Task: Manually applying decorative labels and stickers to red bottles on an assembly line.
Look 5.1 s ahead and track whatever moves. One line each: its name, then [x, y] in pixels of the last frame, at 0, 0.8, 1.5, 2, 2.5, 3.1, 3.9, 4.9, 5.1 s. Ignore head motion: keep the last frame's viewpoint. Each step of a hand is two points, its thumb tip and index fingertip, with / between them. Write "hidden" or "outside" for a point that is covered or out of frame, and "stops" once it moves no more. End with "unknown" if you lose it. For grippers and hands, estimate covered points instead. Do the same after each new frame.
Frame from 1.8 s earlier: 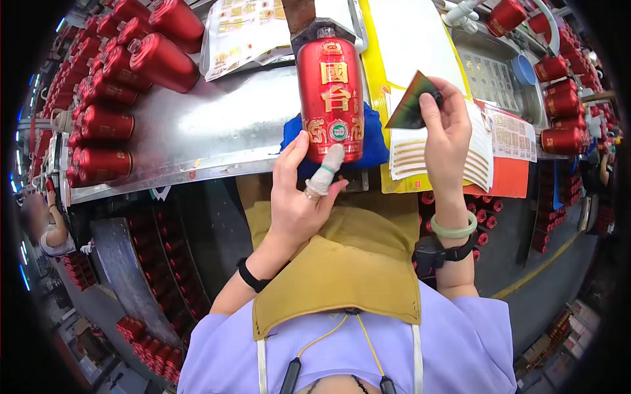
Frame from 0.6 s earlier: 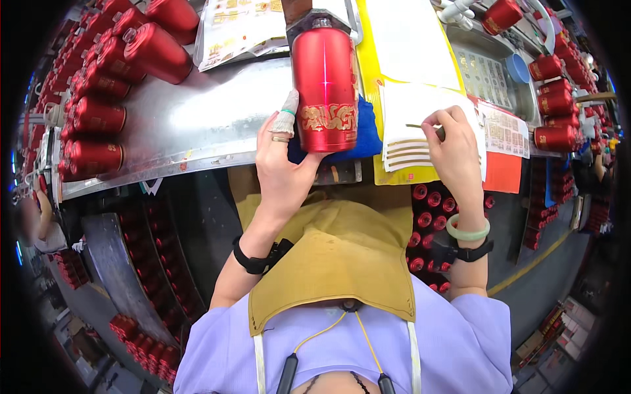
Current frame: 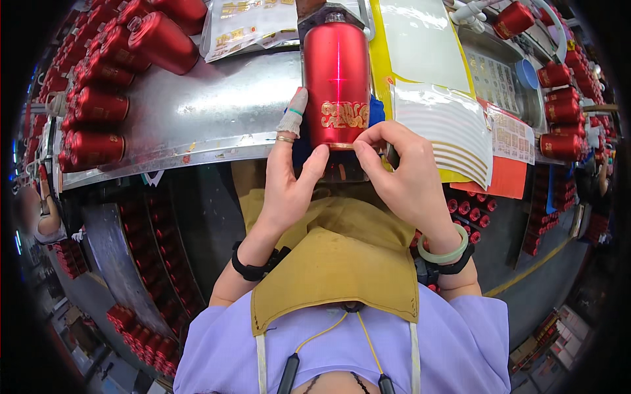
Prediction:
dark green squeegee card: [390, 155] [392, 154] [393, 152] [403, 151] [416, 151] [415, 150] [411, 149] [412, 146] [406, 145]
thin gold strip decal: [343, 147] [345, 147] [340, 146] [355, 147] [353, 146] [355, 146] [348, 147] [357, 145] [346, 147]
left hand: [327, 148]/[299, 95] [330, 144]/[303, 93] [321, 143]/[295, 95] [328, 145]/[337, 137] [322, 144]/[327, 138] [327, 143]/[319, 129] [326, 142]/[324, 134] [334, 142]/[333, 134] [320, 142]/[316, 129]
right hand: [360, 147]/[367, 146] [358, 142]/[368, 147] [358, 143]/[367, 147] [367, 144]/[378, 147] [380, 147]/[391, 148] [380, 145]/[390, 147] [376, 145]/[386, 147] [378, 142]/[386, 143] [372, 142]/[381, 143]

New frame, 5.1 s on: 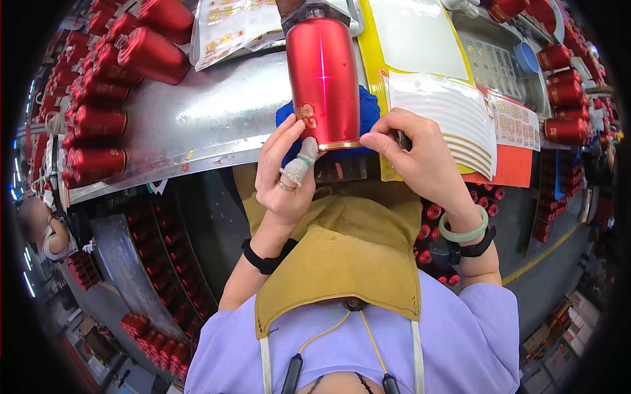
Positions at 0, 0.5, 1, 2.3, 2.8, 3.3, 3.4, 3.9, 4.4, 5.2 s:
dark green squeegee card: [402, 140] [395, 142] [392, 142] [381, 139] [369, 150] [356, 163] [392, 147] hidden hidden [419, 62]
thin gold strip decal: [339, 146] [335, 146] [333, 146] [336, 147] [325, 147] [317, 147] [326, 145] [328, 145] stops
square gold seal decal: hidden hidden hidden hidden hidden hidden hidden hidden [498, 92] [362, 80]
left hand: [313, 142]/[307, 130] [308, 144]/[299, 129] [311, 145]/[311, 133] [311, 146]/[312, 136] [332, 150]/[305, 126] [316, 152]/[282, 115] [323, 145]/[276, 104] [325, 140]/[309, 89] [321, 142]/[306, 92] [341, 145]/[290, 83]
right hand: [366, 139]/[376, 139] [359, 141]/[367, 141] [353, 140]/[365, 140] [341, 138]/[358, 135] [361, 124]/[361, 125] [364, 141]/[368, 131] [393, 132]/[396, 122] [510, 90]/[505, 91] [487, 82]/[491, 83] [379, 60]/[364, 52]

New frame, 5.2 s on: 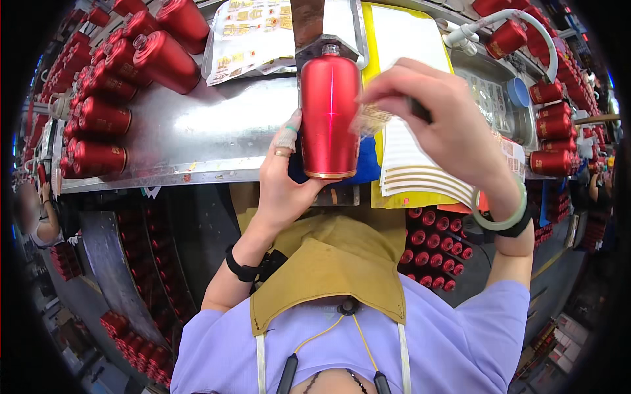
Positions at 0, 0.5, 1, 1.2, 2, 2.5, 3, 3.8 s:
dark green squeegee card: [419, 109] [375, 64] [379, 91] [379, 91] [382, 94] [361, 158] [351, 164] [389, 103]
thin gold strip decal: [330, 175] [331, 176] [331, 175] [331, 177] [329, 175] [322, 175] [317, 175] [328, 176]
square gold seal decal: [368, 120] [327, 97] stops
left hand: [339, 173]/[300, 111] [346, 116]/[319, 86] [346, 122]/[320, 87] [344, 124]/[316, 87] [328, 111]/[310, 85] [328, 114]/[311, 84] [328, 114]/[310, 84] [312, 108]/[294, 85]
right hand: [384, 104]/[372, 96] [346, 65]/[349, 47] [341, 82]/[357, 78] [338, 84]/[357, 81] [341, 84]/[358, 81] [363, 140]/[361, 126] [349, 148]/[352, 133] [355, 81]/[361, 86]

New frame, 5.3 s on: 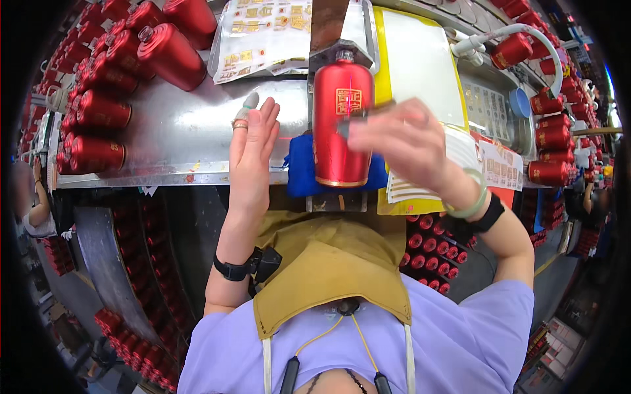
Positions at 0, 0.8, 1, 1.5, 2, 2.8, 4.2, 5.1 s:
red bottle with gold dragon band: [343, 122] [343, 122] [343, 122] [344, 120] [183, 130] [123, 90] stops
red bottle: [173, 57] [173, 57] [173, 57] [173, 57] [173, 57] [167, 57] [348, 121] [345, 125]
dark green squeegee card: [357, 121] [354, 71] [348, 114] [364, 21] [423, 96] [378, 145] hidden hidden
left hand: [245, 111]/[258, 98] [258, 112]/[276, 99] [274, 108]/[293, 96] [309, 106]/[320, 110] [211, 131]/[179, 111] [192, 52]/[154, 48] [365, 147]/[318, 88] [354, 145]/[317, 90]
right hand: [370, 141]/[358, 140] [359, 85]/[357, 68] [351, 121]/[349, 104] [378, 31]/[366, 18] [422, 95]/[423, 77] [383, 140]/[376, 126] [363, 39]/[345, 31] [336, 46]/[335, 39]

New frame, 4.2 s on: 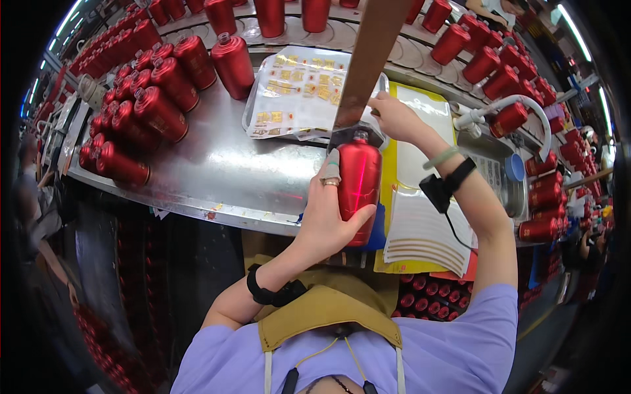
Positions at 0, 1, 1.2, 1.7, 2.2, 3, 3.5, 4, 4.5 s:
dark green squeegee card: hidden hidden [415, 116] [393, 170] [395, 172] [395, 171] [396, 183] [399, 168] [396, 163]
gold Chinese character decal: hidden hidden [385, 118] [357, 181] stops
left hand: [369, 212]/[335, 159] [360, 210]/[334, 159] [358, 192]/[341, 155] [357, 195]/[339, 158] [361, 200]/[337, 156] [361, 200]/[336, 157] [346, 170]/[332, 144] [354, 174]/[335, 145] [357, 177]/[335, 144]
right hand: [376, 114]/[362, 104] [353, 116]/[352, 109] [395, 115]/[395, 111] [369, 170]/[373, 164] [364, 164]/[369, 165] [363, 163]/[368, 165] [366, 171]/[378, 167] [369, 155]/[378, 158] [365, 151]/[373, 158]

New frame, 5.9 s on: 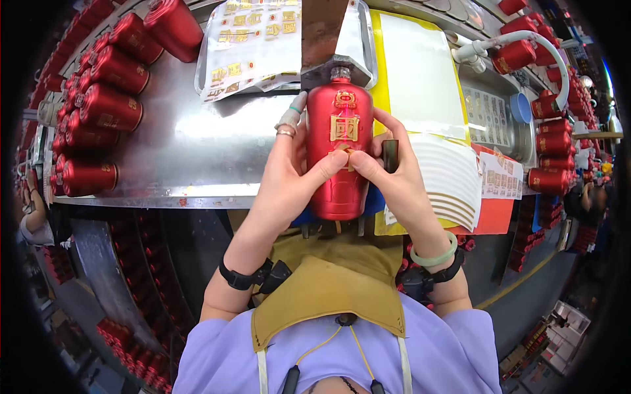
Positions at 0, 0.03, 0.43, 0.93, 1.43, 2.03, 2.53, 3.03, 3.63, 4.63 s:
dark green squeegee card: [389, 155] [390, 155] [389, 155] [384, 91] [384, 88] [384, 87] [384, 88] [396, 143] [391, 153] [346, 83]
left hand: [341, 144]/[308, 96] [345, 153]/[308, 99] [346, 156]/[309, 99] [353, 160]/[311, 103] [351, 160]/[309, 104] [352, 163]/[308, 104] [351, 165]/[310, 104] [332, 153]/[309, 106] unknown
right hand: [350, 154]/[371, 113] [349, 156]/[371, 114] [348, 156]/[369, 114] [340, 91]/[355, 72] [336, 94]/[353, 76] [336, 93]/[353, 75] [336, 95]/[353, 77] [360, 139]/[372, 101] [346, 161]/[371, 106] [362, 88]/[346, 71]

